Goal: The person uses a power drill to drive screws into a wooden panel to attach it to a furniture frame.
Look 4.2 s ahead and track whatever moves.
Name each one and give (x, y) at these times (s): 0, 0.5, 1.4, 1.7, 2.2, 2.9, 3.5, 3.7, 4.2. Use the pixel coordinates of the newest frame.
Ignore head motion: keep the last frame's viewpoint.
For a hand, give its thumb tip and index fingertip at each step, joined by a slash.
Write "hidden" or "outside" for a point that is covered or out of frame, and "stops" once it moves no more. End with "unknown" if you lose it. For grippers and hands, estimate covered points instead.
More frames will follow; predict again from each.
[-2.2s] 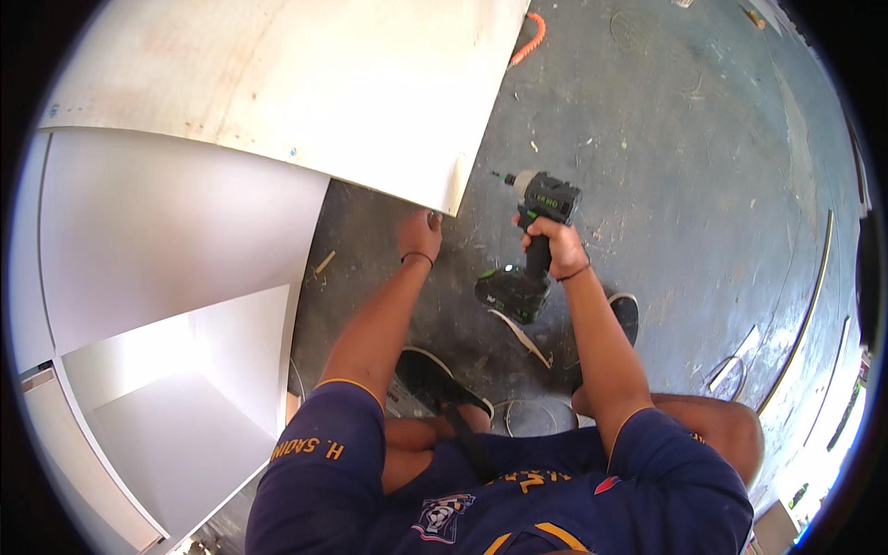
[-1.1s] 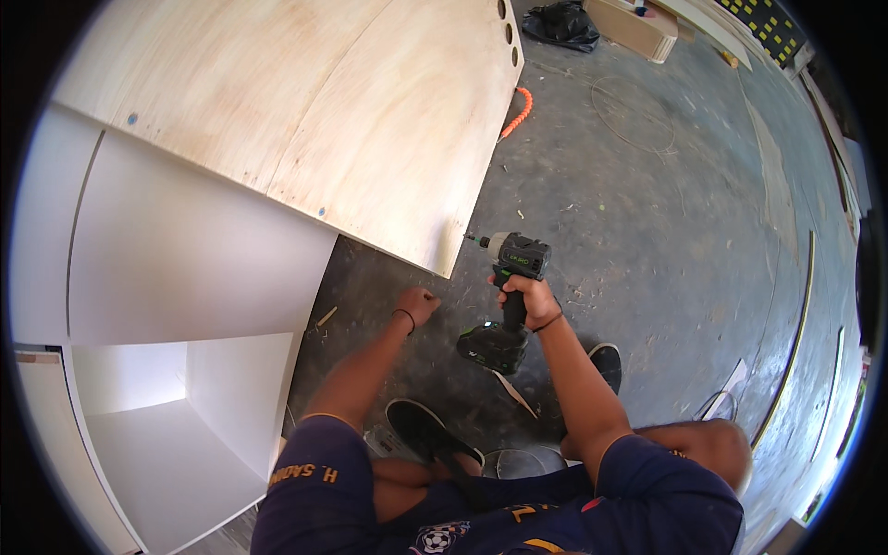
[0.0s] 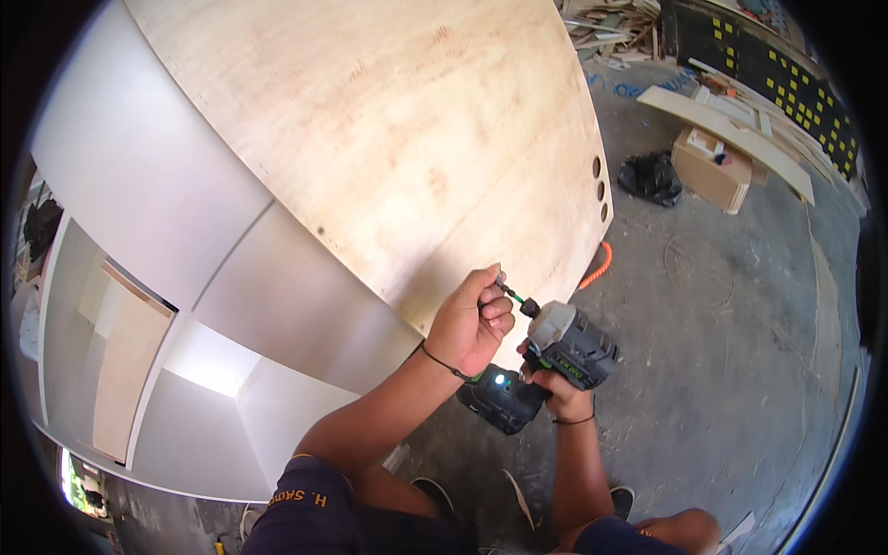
black and green cordless drill: (563, 355) (705, 353) hidden hidden hidden hidden hidden hidden hidden
handful of black screws: (484, 301) (448, 291) hidden hidden hidden hidden hidden hidden hidden
left hand: (492, 268)/(490, 281) (477, 199)/(476, 225) unknown
right hand: (536, 380)/(534, 336) (651, 395)/(661, 325) unknown

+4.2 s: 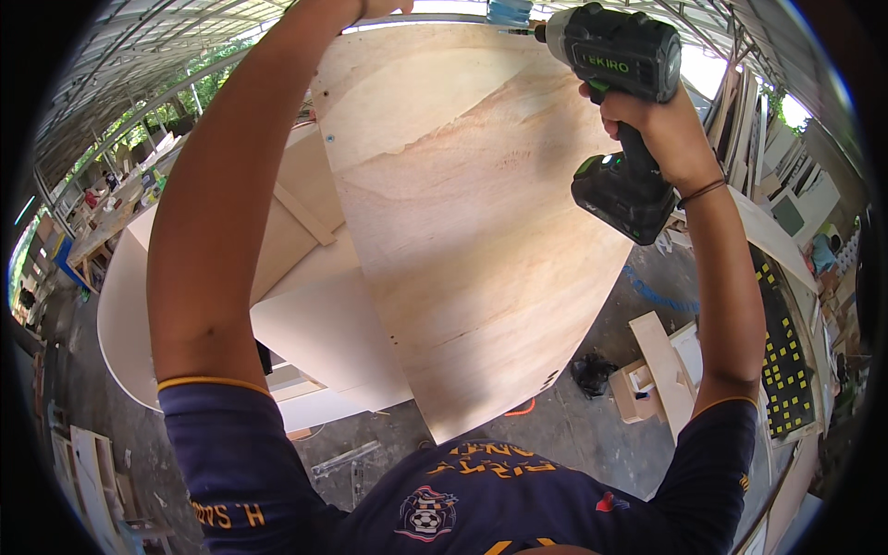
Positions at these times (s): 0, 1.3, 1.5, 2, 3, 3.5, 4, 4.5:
black and green cordless drill: (620, 67) (615, 61) (613, 62) (607, 61) (608, 61) (599, 72) (576, 336) (579, 431)
left hand: (392, 9)/(376, 0) (460, 24)/(428, 23) (460, 23)/(430, 22) (461, 26)/(435, 22) (458, 24)/(432, 23) (458, 16)/(427, 17) (497, 34)/(426, 17) (508, 42)/(427, 21)
right hand: (611, 107)/(591, 87) (612, 96)/(605, 92) (610, 95)/(602, 89) (604, 94)/(597, 85) (608, 93)/(599, 62) (592, 103)/(584, 72) (553, 360)/(563, 329) (557, 448)/(567, 424)

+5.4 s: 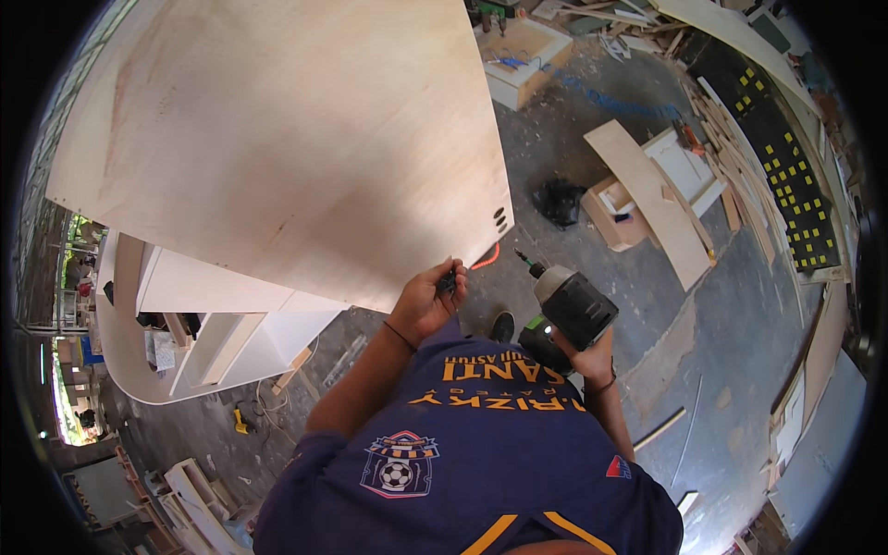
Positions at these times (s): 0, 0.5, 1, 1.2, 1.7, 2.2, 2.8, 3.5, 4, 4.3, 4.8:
black and green cordless drill: (573, 311) (586, 299) (527, 254) (519, 237) (559, 182) (567, 139) outside hidden hidden hidden hidden
handful of black screws: (447, 284) (454, 255) (413, 216) (411, 210) (460, 155) (492, 112) outside hidden hidden hidden hidden
left hand: (446, 259)/(455, 265) (451, 231)/(464, 240) (408, 185)/(424, 196) (408, 185)/(423, 185) (453, 132)/(463, 134) (483, 89)/(495, 92) unknown
right hand: (554, 333)/(562, 302) (563, 317)/(573, 293) (506, 283)/(508, 256) (503, 266)/(504, 237) (546, 208)/(541, 179) (560, 161)/(553, 140) outside outside outside stops

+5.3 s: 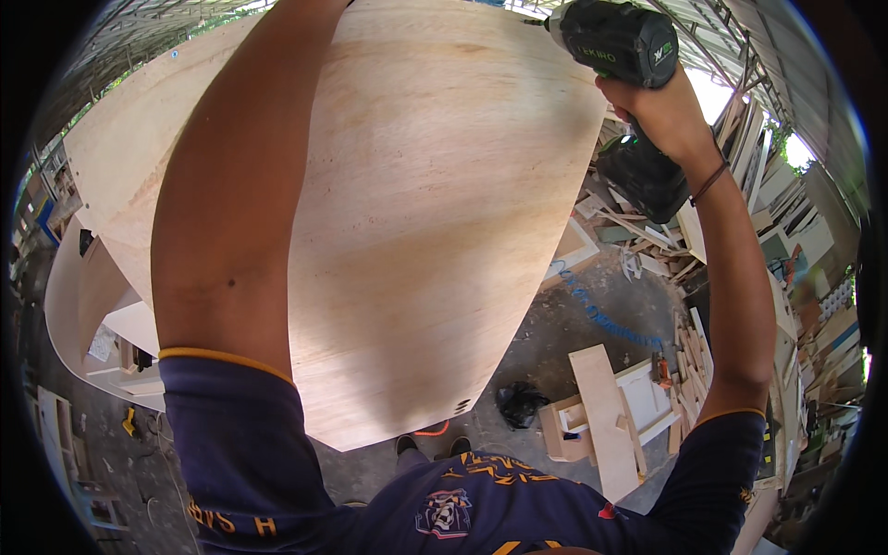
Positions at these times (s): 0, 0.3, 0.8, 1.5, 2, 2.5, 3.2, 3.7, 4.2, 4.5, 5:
black and green cordless drill: (617, 55) (609, 62) (606, 61) (608, 57) (612, 53) (597, 66) (584, 364) (565, 382) (579, 374) (587, 370) (584, 377)
handful of black screws: hidden hidden hidden hidden hidden hidden (414, 167) (473, 372) (522, 357) (538, 352) (538, 356)
left hand: (389, 1)/outside (385, 3)/outside outside outside (399, 5)/outside outside (426, 115)/(445, 127) (486, 354)/(489, 360) (527, 327)/(533, 338) (542, 321)/(548, 333) (543, 325)/(548, 336)
right hand: (604, 85)/(609, 84) (600, 89)/(604, 69) (592, 89)/(600, 64) (600, 87)/(605, 55) (606, 87)/(605, 54) (581, 98)/(588, 75) (562, 388)/(572, 361) (553, 404)/(558, 382) (572, 394)/(571, 373) (580, 388)/(577, 369) (575, 396)/(574, 378)

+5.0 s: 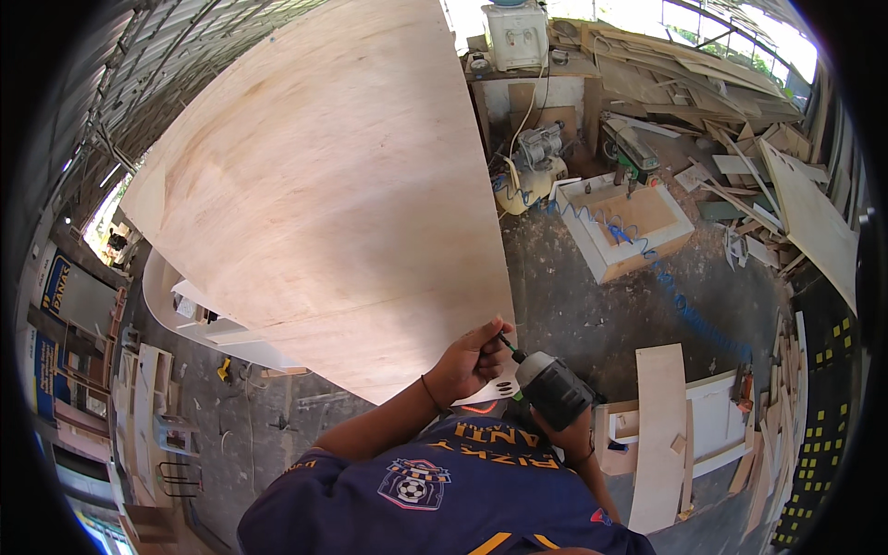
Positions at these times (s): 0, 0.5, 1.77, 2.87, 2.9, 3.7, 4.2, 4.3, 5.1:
black and green cordless drill: (552, 391) (557, 390) (576, 95) (569, 74) stops
left hand: (494, 317)/(504, 332) (497, 318)/(506, 332) (349, 1)/(343, 4) outside outside outside stops
right hand: (532, 411)/(537, 390) (535, 409)/(539, 387) (551, 131)/(563, 101) (553, 111)/(552, 93) (554, 112)/(553, 94) (553, 104)/(550, 88) (552, 103)/(552, 85) (552, 101)/(552, 85) (556, 114)/(564, 80)

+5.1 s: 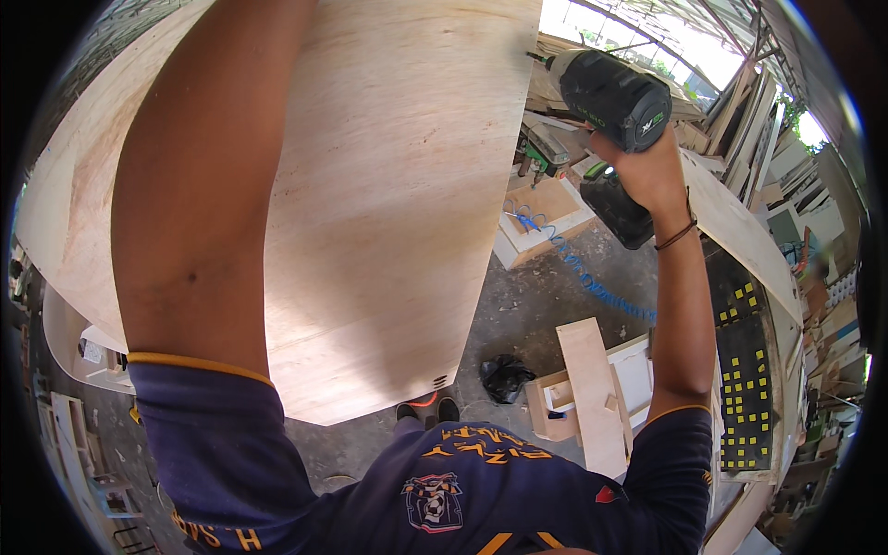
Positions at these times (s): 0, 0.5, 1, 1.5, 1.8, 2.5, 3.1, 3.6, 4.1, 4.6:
black and green cordless drill: (613, 110) (617, 107) (616, 105) (617, 107) (615, 109) (612, 107) (604, 112) (574, 279) (570, 349) (541, 389)
left hand: outside outside outside outside outside outside outside outside (424, 65)/(464, 39) (452, 342)/(463, 344)
right hand: (593, 140)/(600, 110) (600, 134)/(605, 106) (595, 136)/(596, 110) (598, 134)/(597, 111) (594, 136)/(594, 116) (591, 137)/(590, 111) (580, 138)/(587, 110) (558, 301)/(567, 269) (554, 369)/(563, 352) (531, 411)/(538, 394)

